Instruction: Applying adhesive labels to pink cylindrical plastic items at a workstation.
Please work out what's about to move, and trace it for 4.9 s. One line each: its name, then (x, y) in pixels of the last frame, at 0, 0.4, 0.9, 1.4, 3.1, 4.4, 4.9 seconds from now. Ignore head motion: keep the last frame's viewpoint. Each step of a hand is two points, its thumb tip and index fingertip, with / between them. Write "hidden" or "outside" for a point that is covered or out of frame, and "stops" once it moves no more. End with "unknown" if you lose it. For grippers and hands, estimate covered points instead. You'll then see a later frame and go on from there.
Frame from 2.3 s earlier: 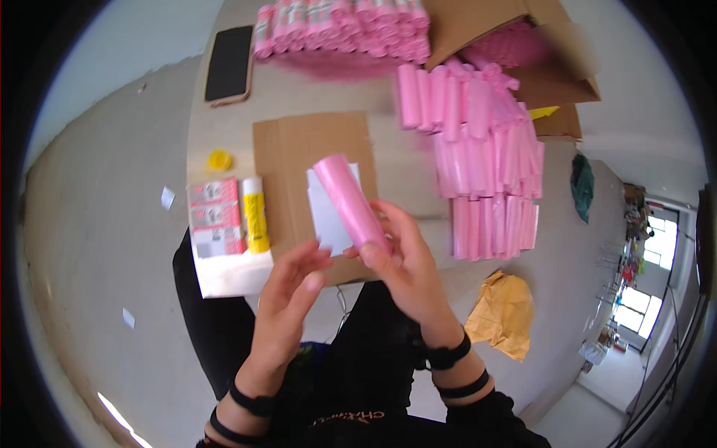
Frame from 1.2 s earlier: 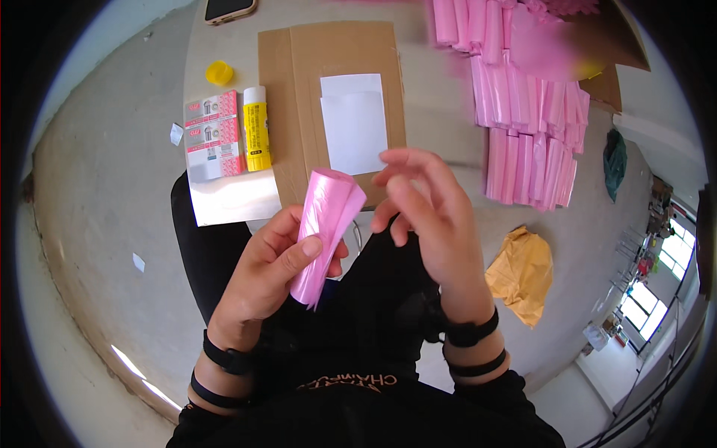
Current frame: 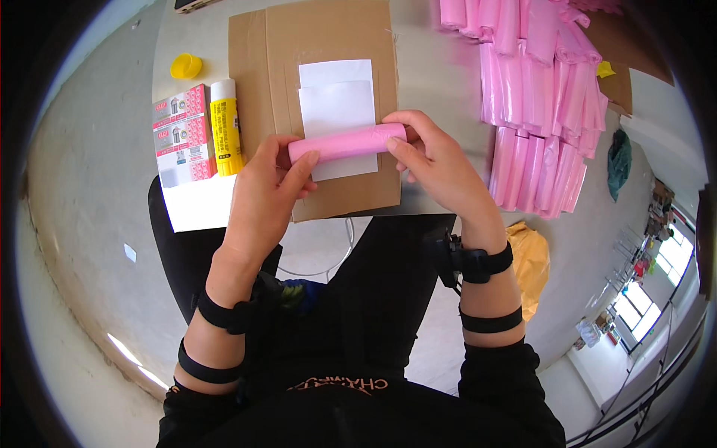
pink plastic bag roll: (347, 143) (341, 135) (335, 137) (335, 136) (352, 135) (329, 185) (319, 254)
printed label with white back: (338, 120) (338, 120) (338, 120) (338, 120) (337, 114) (331, 173) (318, 257)
left hand: (314, 153)/(305, 148) (306, 150)/(288, 137) (304, 155)/(286, 136) (315, 179)/(322, 174) (331, 153)/(341, 130) (309, 169)/(325, 169) (305, 259)/(305, 249)
right hand: (390, 143)/(388, 129) (385, 136)/(388, 115) (359, 139)/(354, 123) (354, 139)/(352, 126) (366, 128)/(366, 123) (367, 195)/(364, 178) (367, 273)/(369, 236)

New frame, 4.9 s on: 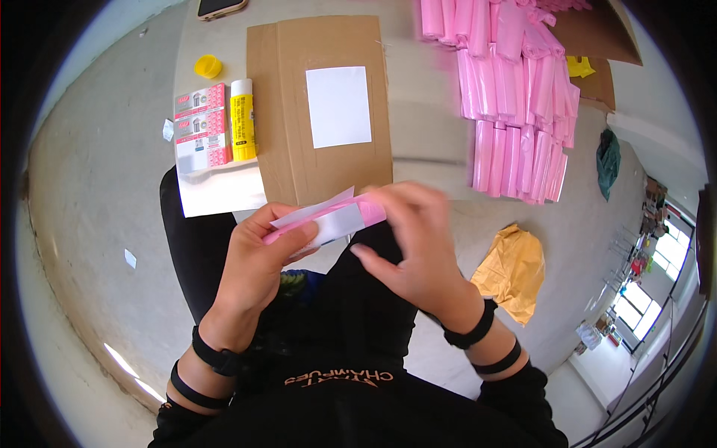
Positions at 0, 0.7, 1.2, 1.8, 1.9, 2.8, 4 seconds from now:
pink plastic bag roll: (325, 223) (336, 266) (334, 254) (341, 253) (341, 252) (355, 231) (361, 208)
printed label with white back: (325, 218) (334, 271) (328, 260) (341, 255) (343, 254) (351, 240) (356, 210)
left hand: (312, 228)/(312, 222) (319, 280)/(327, 258) (311, 273)/(324, 251) (330, 295)/(334, 266) (328, 294)/(337, 265) (330, 261)/(339, 230) (343, 257)/(339, 214)
right hand: (367, 241)/(369, 201) (353, 259)/(350, 248) (362, 248)/(347, 212) (376, 229)/(348, 205) (377, 221)/(346, 209) (365, 205)/(355, 187) (391, 187)/(378, 159)

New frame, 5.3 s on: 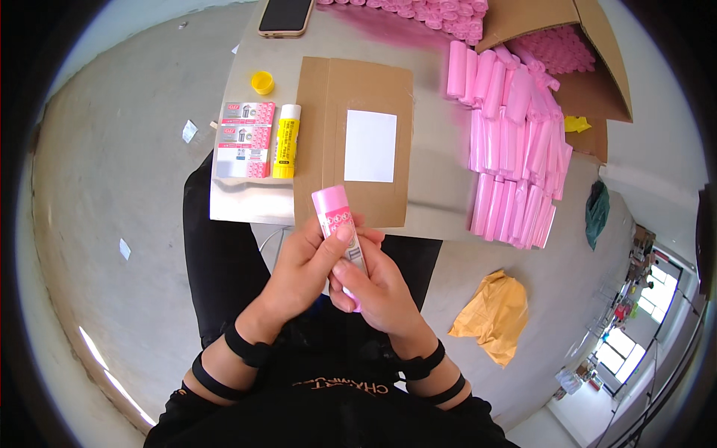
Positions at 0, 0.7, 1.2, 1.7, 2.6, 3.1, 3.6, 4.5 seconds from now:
pink plastic bag roll: (342, 246) (334, 242) (332, 249) (343, 225) (338, 269) (336, 262) (332, 268) (336, 243)
printed label with white back: (343, 246) (335, 242) (333, 249) (342, 223) (338, 274) (337, 263) (333, 268) (336, 243)
left hand: (342, 220)/(363, 220) (323, 201)/(355, 215) (326, 211)/(352, 228) (326, 230)/(345, 210) (316, 233)/(364, 277) (319, 224)/(366, 255) (318, 233)/(361, 252) (311, 230)/(349, 263)
right hand: (338, 261)/(327, 251) (333, 255)/(321, 252) (343, 268)/(319, 243) (337, 249)/(336, 228) (327, 242)/(337, 194) (345, 210)/(338, 198) (348, 203)/(325, 201) (328, 216)/(343, 186)

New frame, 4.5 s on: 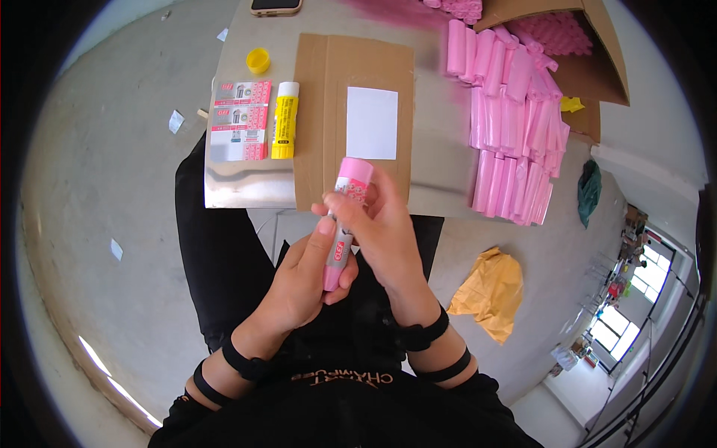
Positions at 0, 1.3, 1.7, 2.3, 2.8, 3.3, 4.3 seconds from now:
pink plastic bag roll: (345, 224) (345, 252) (329, 249) (337, 242) (320, 238) (301, 233) (358, 242)
printed label with white back: (345, 224) (347, 254) (331, 251) (340, 246) (323, 240) (303, 234) (355, 244)
left hand: (320, 212)/(359, 245) (331, 219)/(361, 209) (309, 202)/(333, 212) (334, 242)/(346, 207) (306, 215)/(332, 200) (272, 186)/(315, 187) (348, 267)/(344, 235)
right hand: (336, 196)/(348, 165) (337, 288)/(324, 256) (337, 290)/(330, 279) (350, 277)/(331, 255) (333, 277)/(326, 243) (329, 275)/(303, 259) (384, 207)/(373, 175)

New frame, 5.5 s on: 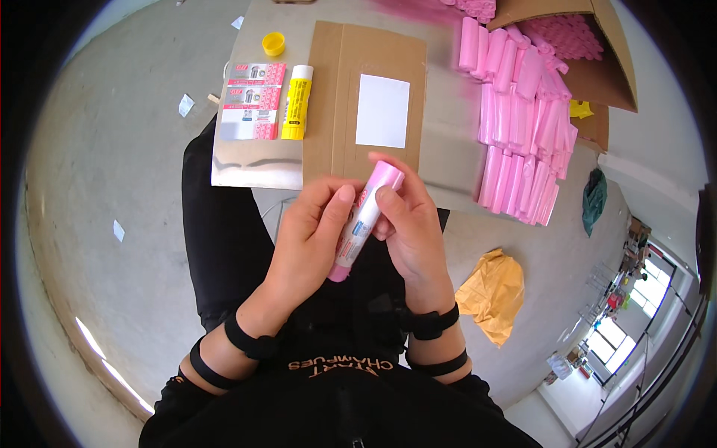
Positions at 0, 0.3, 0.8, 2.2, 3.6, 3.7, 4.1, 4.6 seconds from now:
pink plastic bag roll: (364, 220) (365, 194) (366, 203) (361, 208) (331, 221) (331, 222) (337, 214) (345, 210)
printed label with white back: (363, 222) (363, 196) (365, 203) (358, 210) (333, 220) (335, 222) (340, 215) (347, 212)
left hand: (354, 197)/(356, 193) (329, 222)/(331, 206) (322, 235)/(326, 222) (350, 217)/(368, 241) (344, 191)/(339, 167) (344, 185)/(339, 167) (327, 161)/(356, 175) (314, 163)/(360, 167)
right hand: (377, 192)/(372, 159) (371, 188)/(370, 160) (358, 201)/(359, 170) (363, 191)/(369, 157) (337, 230)/(318, 218) (339, 230)/(320, 221) (339, 229)/(320, 215) (347, 254)/(333, 215)

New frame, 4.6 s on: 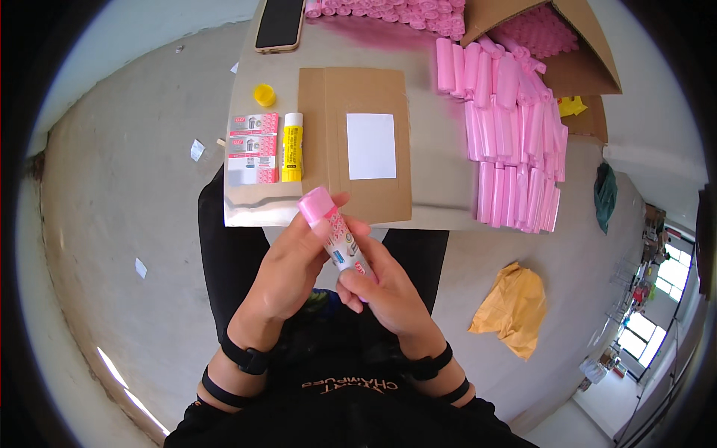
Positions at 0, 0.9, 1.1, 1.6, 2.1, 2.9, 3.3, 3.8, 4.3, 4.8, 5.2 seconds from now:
pink plastic bag roll: (338, 241) (342, 239) (334, 235) (332, 246) (336, 260) (336, 262) (333, 256) (348, 236) (350, 245) (330, 216) (323, 219)
printed label with white back: (341, 243) (342, 243) (335, 239) (331, 252) (334, 262) (336, 262) (332, 261) (346, 238) (347, 248) (330, 216) (325, 219)
left hand: (305, 202)/(349, 201) (344, 249)/(359, 223) (332, 238)/(351, 220) (350, 259)/(356, 232) (345, 263)/(360, 267) (343, 259)/(365, 266) (337, 254)/(363, 253) (352, 257)/(360, 260) (342, 278)/(335, 249) (307, 221)/(295, 171) (300, 210)/(292, 170)
right hand: (343, 280)/(331, 246) (352, 220)/(355, 205) (345, 229)/(350, 208) (350, 242)/(352, 203) (340, 236)/(334, 206) (343, 212)/(338, 205) (336, 228)/(338, 201) (342, 218)/(354, 177) (363, 220)/(357, 207) (359, 247)/(370, 210) (376, 241)/(374, 219)

